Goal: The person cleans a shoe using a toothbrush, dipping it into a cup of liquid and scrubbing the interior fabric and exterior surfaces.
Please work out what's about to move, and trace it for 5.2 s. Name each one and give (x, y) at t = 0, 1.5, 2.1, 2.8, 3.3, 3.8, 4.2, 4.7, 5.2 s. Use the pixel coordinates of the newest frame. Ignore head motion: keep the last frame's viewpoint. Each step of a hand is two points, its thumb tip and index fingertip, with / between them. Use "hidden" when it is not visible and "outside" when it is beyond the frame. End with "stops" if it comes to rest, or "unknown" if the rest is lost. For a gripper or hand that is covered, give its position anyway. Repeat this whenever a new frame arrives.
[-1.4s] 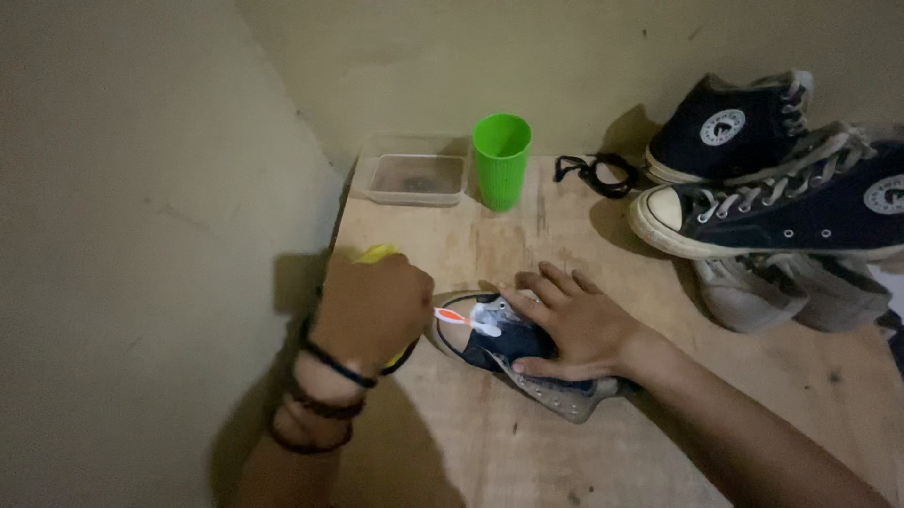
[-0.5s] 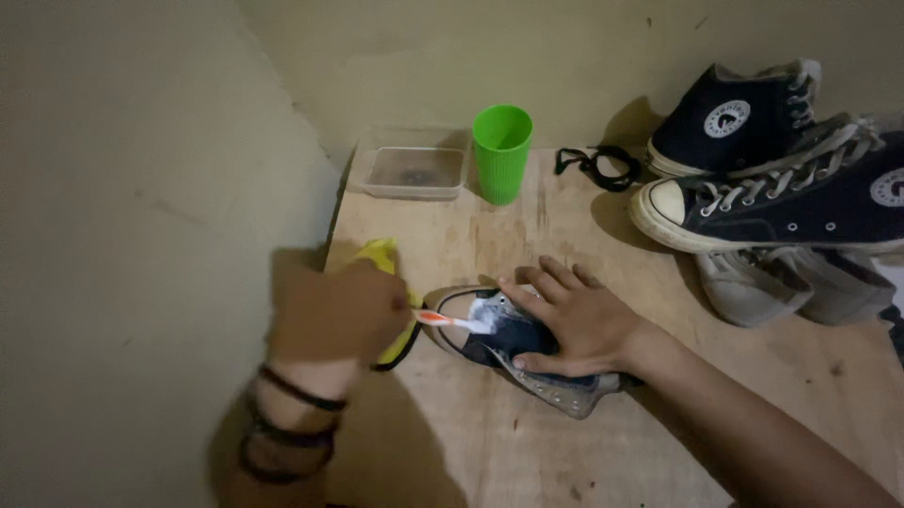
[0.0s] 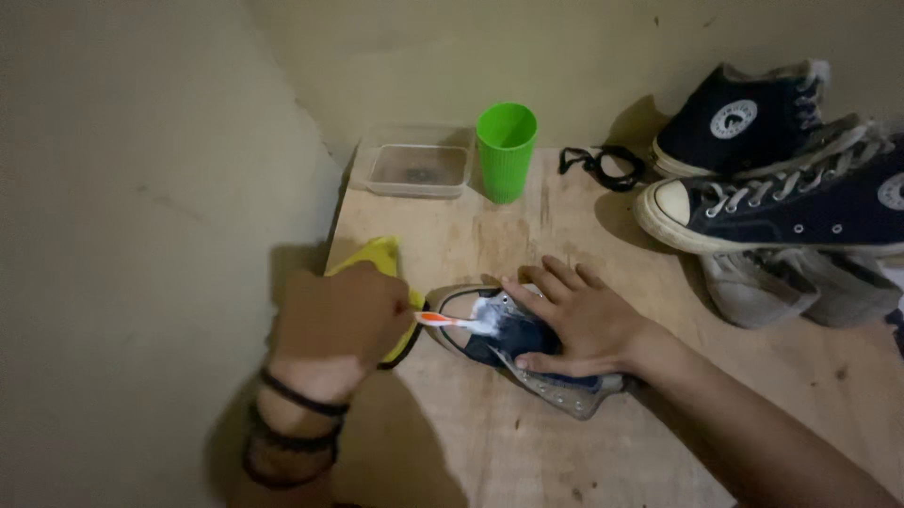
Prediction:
orange and white toothbrush: (445, 320) (437, 288) (436, 289) (472, 316) (474, 322) (473, 323) (470, 320) (471, 318) (463, 306)
left hand: (396, 303)/(394, 331) (403, 286)/(399, 277) (397, 283)/(397, 278) (435, 324)/(437, 315) (426, 328)/(420, 305) (419, 324)/(420, 314) (436, 326)/(430, 314) (426, 312)/(415, 315) (428, 307)/(421, 307)

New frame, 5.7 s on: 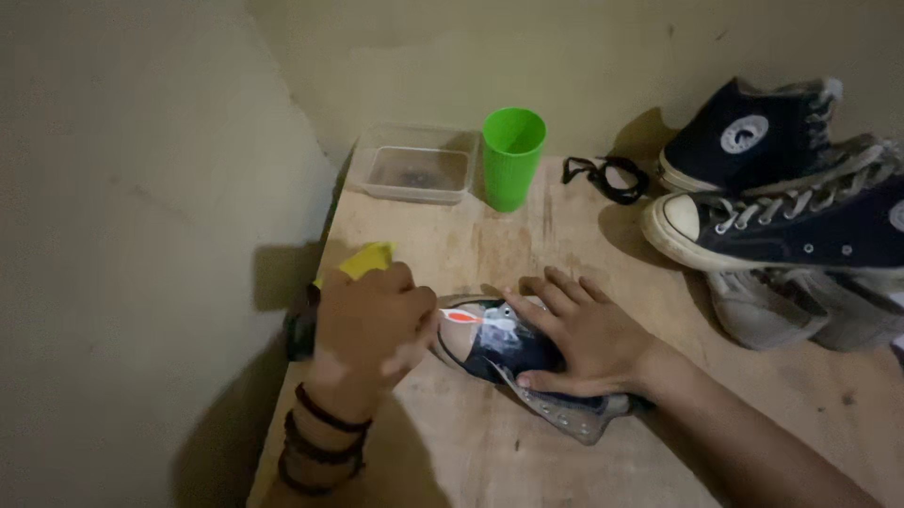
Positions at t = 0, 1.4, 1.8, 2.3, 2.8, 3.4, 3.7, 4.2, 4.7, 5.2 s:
orange and white toothbrush: (469, 317) hidden hidden (500, 131) (481, 132) (488, 143) stops
unlaced navy canvas sneaker: (537, 363) (533, 362) (534, 362) (538, 361) (549, 364) (533, 367) (488, 351) (478, 352) (481, 347) (476, 344)
left hand: (432, 316)/(424, 317) (504, 89)/(499, 100) (499, 95)/(502, 119) (475, 99)/(476, 108) (444, 134)/(446, 137) (453, 146)/(456, 150) (447, 145)/(448, 143) (461, 146)/(456, 148) (456, 142)/(455, 147) (449, 146)/(446, 152)
right hand: (514, 384)/(507, 294) (519, 383)/(504, 290) (519, 380)/(504, 288) (523, 374)/(508, 285) (586, 322)/(555, 293) (586, 292)/(495, 264) (582, 340)/(551, 266) (545, 386)/(519, 304) (557, 396)/(517, 293) (566, 405)/(521, 296)

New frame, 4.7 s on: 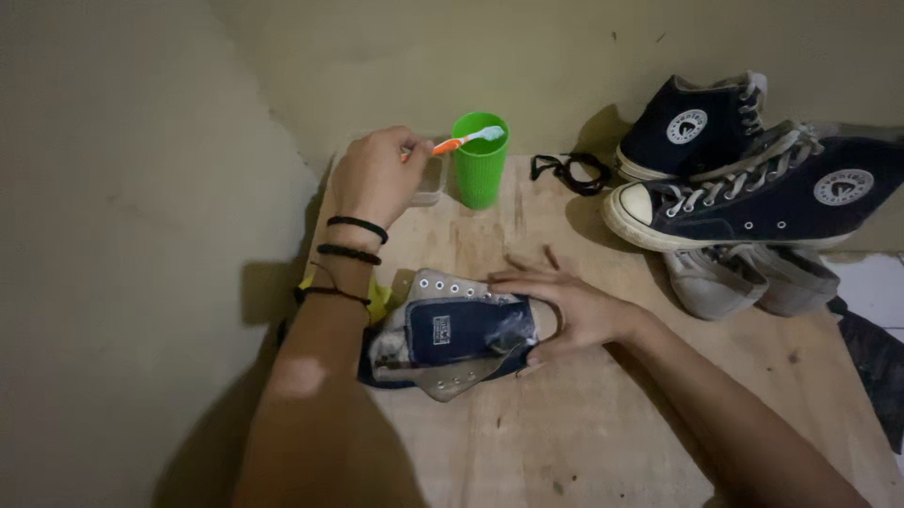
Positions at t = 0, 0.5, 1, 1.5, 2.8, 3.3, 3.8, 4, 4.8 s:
orange and white toothbrush: (453, 144) (450, 147) (442, 259) (456, 293) (484, 319) (503, 327) (504, 338) (499, 340) (506, 335)
left hand: (422, 147)/(422, 152) (416, 152)/(414, 157) (384, 251)/(399, 247) (416, 281)/(423, 285) (429, 335)/(446, 320) (477, 365)/(476, 371) (478, 396)/(479, 386) (485, 406)/(472, 388) (483, 379)/(489, 382)

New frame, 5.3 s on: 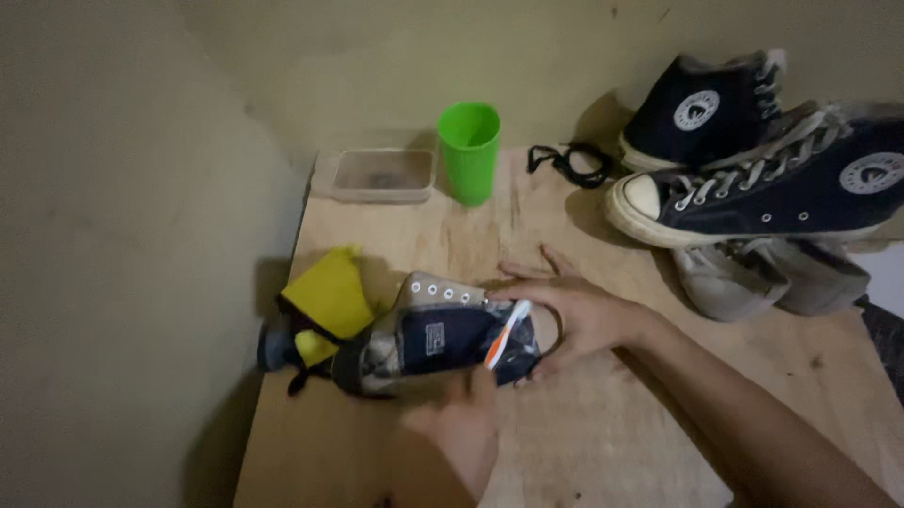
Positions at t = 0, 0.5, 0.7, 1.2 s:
orange and white toothbrush: (500, 346) (484, 347) (482, 357) (462, 354)
left hand: (472, 409)/(479, 392) (463, 395)/(438, 392) (423, 389)/(416, 397) (441, 406)/(433, 397)

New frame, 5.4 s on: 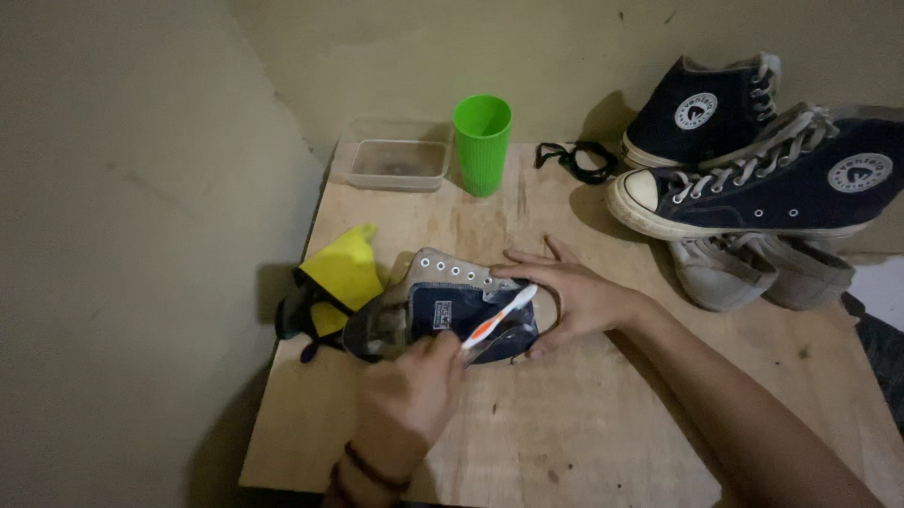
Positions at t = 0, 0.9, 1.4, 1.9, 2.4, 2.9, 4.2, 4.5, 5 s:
orange and white toothbrush: (489, 325) (481, 342) (487, 320) (487, 335) (449, 306) (426, 269) (435, 251) (423, 237) (429, 239)
left hand: (463, 357)/(454, 360) (453, 369)/(449, 368) (458, 360)/(451, 370) (465, 363)/(454, 371) (406, 349)/(408, 356) (389, 274)/(384, 264) (403, 263)/(398, 258) (400, 253)/(392, 253) (402, 254)/(398, 254)
right hand: (534, 360)/(493, 273) (534, 360)/(493, 275) (534, 360)/(493, 276) (533, 360)/(493, 274) (533, 360)/(493, 273) (528, 350)/(495, 266) (520, 314)/(495, 287) (509, 302)/(495, 302) (548, 282)/(527, 276)

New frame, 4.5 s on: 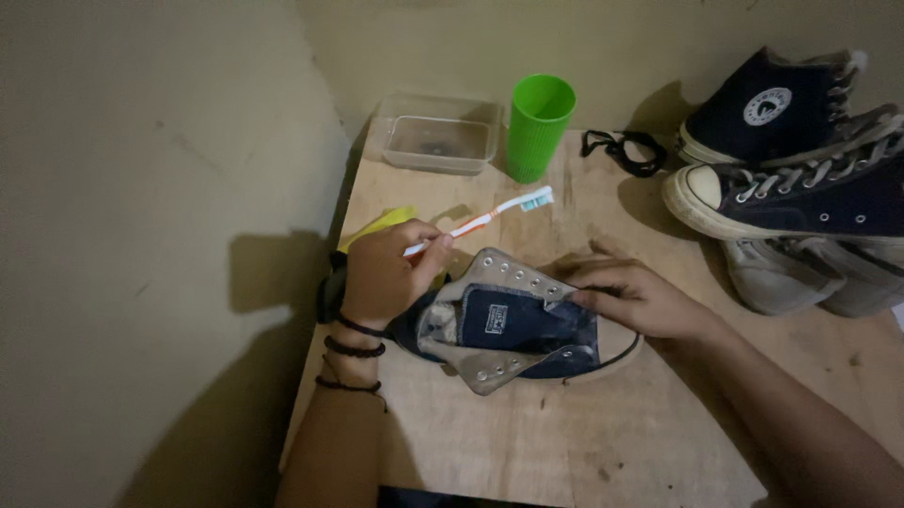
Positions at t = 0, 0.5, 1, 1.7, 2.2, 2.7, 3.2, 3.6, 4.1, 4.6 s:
orange and white toothbrush: (476, 223) (485, 226) (467, 212) (463, 208) (496, 240) (505, 238) (567, 220) (548, 208) (525, 209) (518, 213)
unlaced navy canvas sneaker: (510, 323) (520, 317) (509, 317) (508, 320) (521, 321) (539, 354) (542, 361) (550, 358) (545, 335) (571, 344)
left hand: (452, 239)/(442, 238) (457, 240)/(451, 241) (436, 225)/(434, 231) (438, 229)/(432, 233) (466, 291)/(450, 278) (490, 303)/(466, 293) (552, 294)/(529, 276) (517, 283)/(509, 264) (530, 250)/(514, 252) (522, 252)/(509, 255)
right hand: (567, 296)/(551, 296) (606, 277)/(582, 269) (543, 312)/(536, 301) (603, 310)/(603, 313) (659, 321)/(657, 294) (620, 255)/(634, 210) (596, 270)/(646, 190) (564, 250)/(570, 205) (558, 259)/(597, 200) (544, 257)/(567, 194)

